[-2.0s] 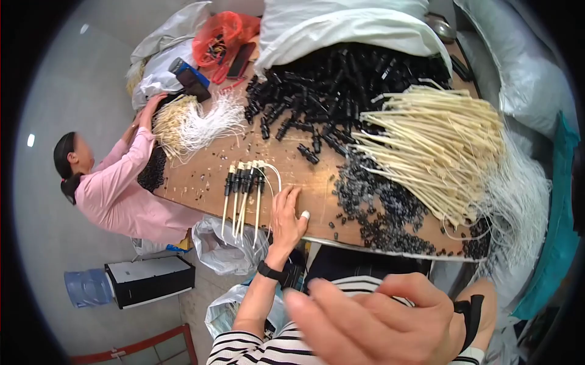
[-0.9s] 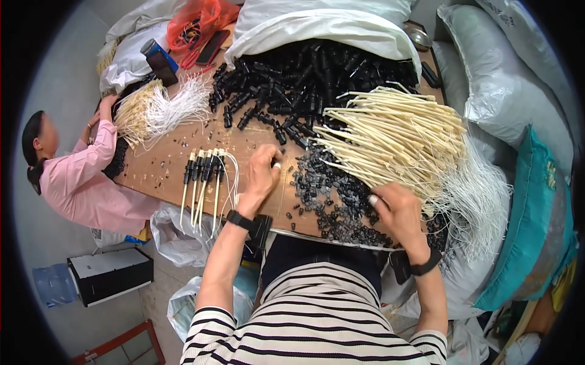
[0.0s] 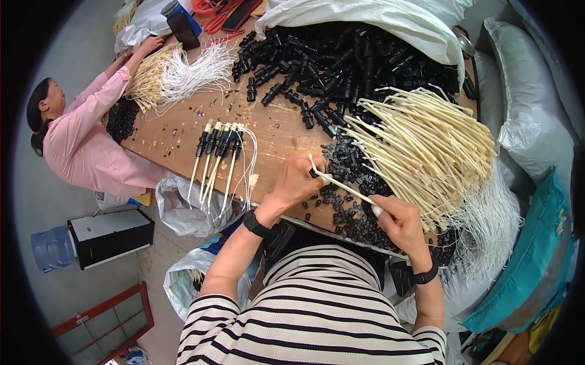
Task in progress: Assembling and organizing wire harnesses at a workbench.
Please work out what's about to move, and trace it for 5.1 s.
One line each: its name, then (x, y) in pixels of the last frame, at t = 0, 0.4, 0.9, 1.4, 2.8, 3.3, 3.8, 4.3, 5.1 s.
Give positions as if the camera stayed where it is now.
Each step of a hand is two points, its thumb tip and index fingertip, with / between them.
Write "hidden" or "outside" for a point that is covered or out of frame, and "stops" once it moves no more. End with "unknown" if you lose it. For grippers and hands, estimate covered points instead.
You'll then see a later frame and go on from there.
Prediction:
cream sleeved wire with white leads: (349, 190) (357, 194) (348, 170) (342, 185) (323, 204) (299, 194) (298, 198) (285, 197) (232, 171)
black plastic connector housing: (314, 172) (323, 176) (335, 182) (332, 189) (349, 203) (351, 201) (353, 199) (346, 190) (236, 150)
left hand: (325, 178)/(318, 175) (335, 191)/(348, 179) (341, 189)/(348, 178) (317, 195)/(332, 180) (307, 155)/(319, 139) (349, 187)/(360, 167) (347, 207)/(358, 191) (335, 200)/(344, 185) (301, 123)/(314, 111)
right hand: (380, 209)/(372, 199) (380, 198)/(378, 178) (342, 209)/(345, 199) (357, 197)/(356, 191) (360, 197)/(358, 197) (354, 189)/(349, 188) (378, 195)/(368, 186) (349, 199)/(352, 190) (406, 194)/(408, 193)

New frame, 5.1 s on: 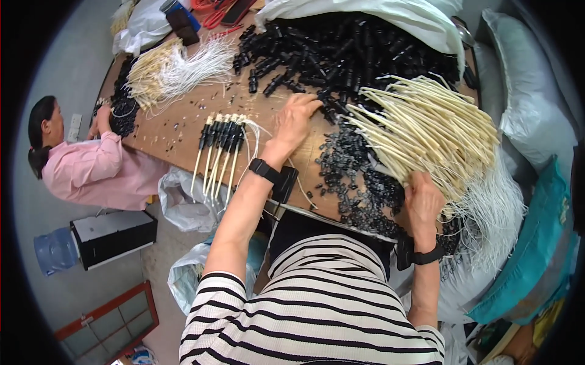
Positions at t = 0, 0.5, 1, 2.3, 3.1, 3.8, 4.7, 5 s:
cream sleeved wire with white leads: hidden (373, 158) (354, 189) (290, 183) (324, 204) (299, 191) (295, 188) (352, 189)
black plastic connector housing: (311, 102) (279, 143) (338, 179) (343, 184) (349, 198) hidden (338, 180) (341, 182)
left hand: (307, 112)/(319, 100) (278, 151)/(281, 137) (330, 171)/(342, 171) (327, 187)/(343, 175) (318, 165)/(325, 158) (350, 181)/(352, 172) (343, 181)/(345, 176) (345, 183)/(348, 181)
right hand: (413, 183)/(414, 182) (394, 184)/(391, 169) (371, 198)/(372, 175) (354, 190)/(354, 184) (360, 192)/(358, 188) (358, 182)/(352, 182) (357, 192)/(356, 185) (358, 200)/(356, 193)

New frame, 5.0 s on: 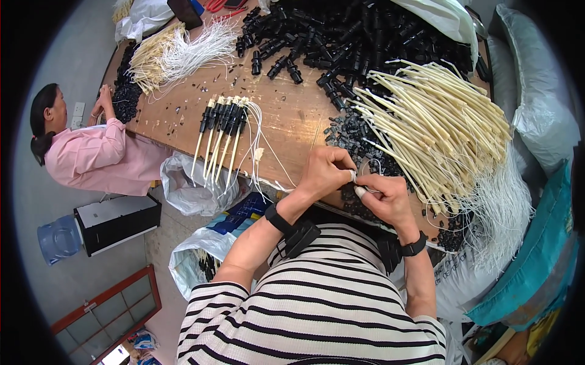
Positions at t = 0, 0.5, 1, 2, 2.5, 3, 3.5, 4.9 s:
cream sleeved wire with white leads: (354, 176) (291, 175) (300, 163) (245, 148) stops
black plastic connector housing: (343, 168) (349, 172) (328, 155) (251, 129) stops
cream sleeved wire with white leads: hidden hidden hidden (370, 142) (365, 168) (328, 126) (329, 130) (288, 172)
black plastic connector housing: hidden hidden hidden (323, 124) (342, 159) (319, 136) (318, 141) hidden
left hand: (346, 169)/(349, 167) (347, 179)/(357, 163) (316, 157)/(318, 145) (321, 130)/(331, 115) (342, 159)/(357, 152) (329, 152)/(336, 135) (321, 147)/(331, 145) (340, 173)/(348, 171)
right hand: (359, 188)/(358, 181) (372, 185)/(365, 170) (359, 164)/(360, 144) (396, 171)/(392, 156) (381, 187)/(389, 161) (410, 182)/(411, 175) (400, 178)/(400, 165) (354, 177)/(352, 168)

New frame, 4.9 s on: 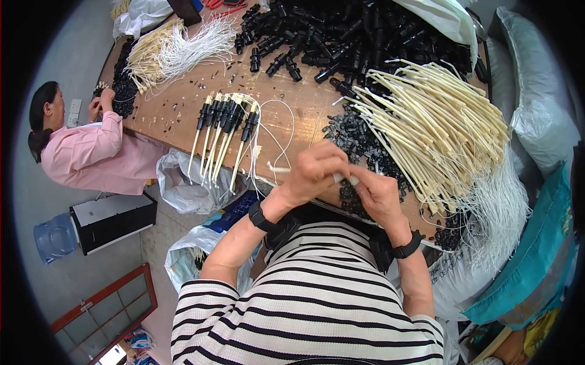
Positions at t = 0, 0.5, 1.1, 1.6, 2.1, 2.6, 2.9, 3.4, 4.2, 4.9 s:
cream sleeved wire with white leads: (286, 170) (328, 179) (338, 170) (304, 156) (298, 177) (290, 169) (290, 162) (271, 155) (243, 146) (243, 146)
black plastic connector housing: hidden (355, 179) (355, 171) (356, 162) (362, 176) (349, 164) hidden hidden (250, 127) (250, 127)
cream sleeved wire with white leads: hidden hidden hidden hidden hidden hidden hidden hidden (366, 141) (326, 132)
black plastic connector housing: hidden hidden hidden hidden hidden hidden hidden hidden (323, 122) (315, 138)
left hand: (339, 171)/(347, 170) (319, 127)/(326, 116) (349, 157)/(359, 146) (351, 166)/(359, 156) (351, 179)/(366, 161) (345, 171)/(352, 157) (344, 175)/(351, 167) (264, 118)/(258, 99) (319, 128)/(332, 116) (323, 152)/(328, 144)
right hand: (352, 176)/(351, 167) (368, 173)/(366, 172) (367, 165)/(362, 166) (364, 167)/(364, 160) (382, 169)/(376, 161) (372, 183)/(361, 163) (356, 176)/(361, 172) (351, 182)/(353, 168) (388, 171)/(384, 158) (411, 184)/(409, 183)

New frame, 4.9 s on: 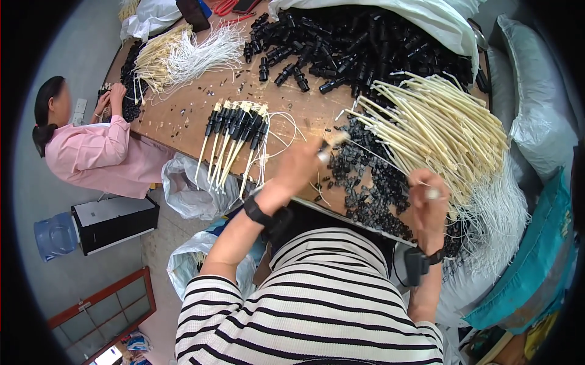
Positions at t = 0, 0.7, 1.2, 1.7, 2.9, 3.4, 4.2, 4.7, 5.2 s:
cream sleeved wire with white leads: (335, 141) (295, 172) (299, 179) (329, 210) (348, 193) (330, 192) (337, 184) (301, 190) (301, 188)
black plastic connector housing: (324, 147) (346, 170) (348, 185) (349, 200) hidden (361, 189) (362, 183) (357, 175) (351, 166)
left hand: (331, 161)/(335, 153) (332, 174)/(346, 161) (341, 188)/(357, 174) (339, 160)/(344, 155) (351, 190)/(351, 187) (294, 150)/(295, 139) (325, 153)/(336, 144) (355, 174)/(369, 160) (352, 172)/(357, 156)
right hand: (415, 193)/(413, 192) (370, 178)/(370, 172) (358, 189)/(357, 180) (362, 185)/(359, 181) (356, 195)/(354, 190) (370, 184)/(368, 185) (374, 177)/(371, 180) (365, 173)/(362, 175) (365, 175)/(364, 174)

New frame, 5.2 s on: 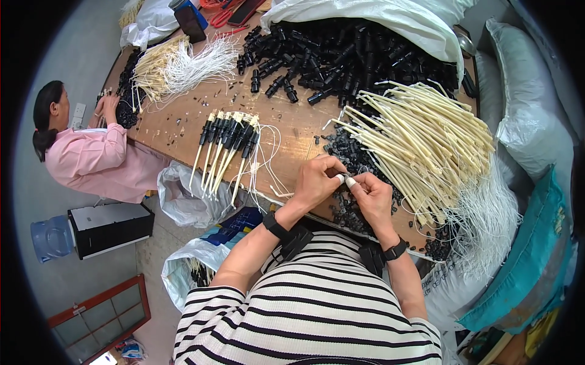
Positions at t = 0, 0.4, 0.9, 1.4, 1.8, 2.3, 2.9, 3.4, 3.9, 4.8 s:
cream sleeved wire with white leads: (289, 195) (313, 223) (288, 192) (204, 175) hidden hidden hidden hidden hidden hidden
black plastic connector housing: (336, 173) (355, 197) (346, 190) (230, 131) hidden hidden hidden hidden hidden hidden
cream sleeved wire with white leads: hidden hidden hidden hidden (381, 165) (357, 161) (351, 180) (350, 161) (343, 173) (317, 200)
black plastic connector housing: hidden hidden (289, 91) (289, 91) (290, 97) (311, 140) (323, 156) (334, 169) (331, 178) (334, 194)
left hand: (338, 179)/(343, 163) (351, 203)/(363, 189) (339, 193)/(345, 181) (235, 136)/(232, 125) (284, 104)/(294, 89) (310, 145)/(318, 135) (326, 175)/(344, 169) (336, 176)/(340, 173) (319, 181)/(333, 169) (326, 175)/(333, 171)
right hand: (351, 181)/(349, 181) (377, 180)/(371, 174) (351, 194)/(351, 184) (344, 183)/(341, 175) (396, 182)/(399, 178) (380, 183)/(378, 172) (359, 184)/(362, 181) (340, 195)/(344, 185) (349, 185)/(348, 179) (346, 189)/(344, 186)

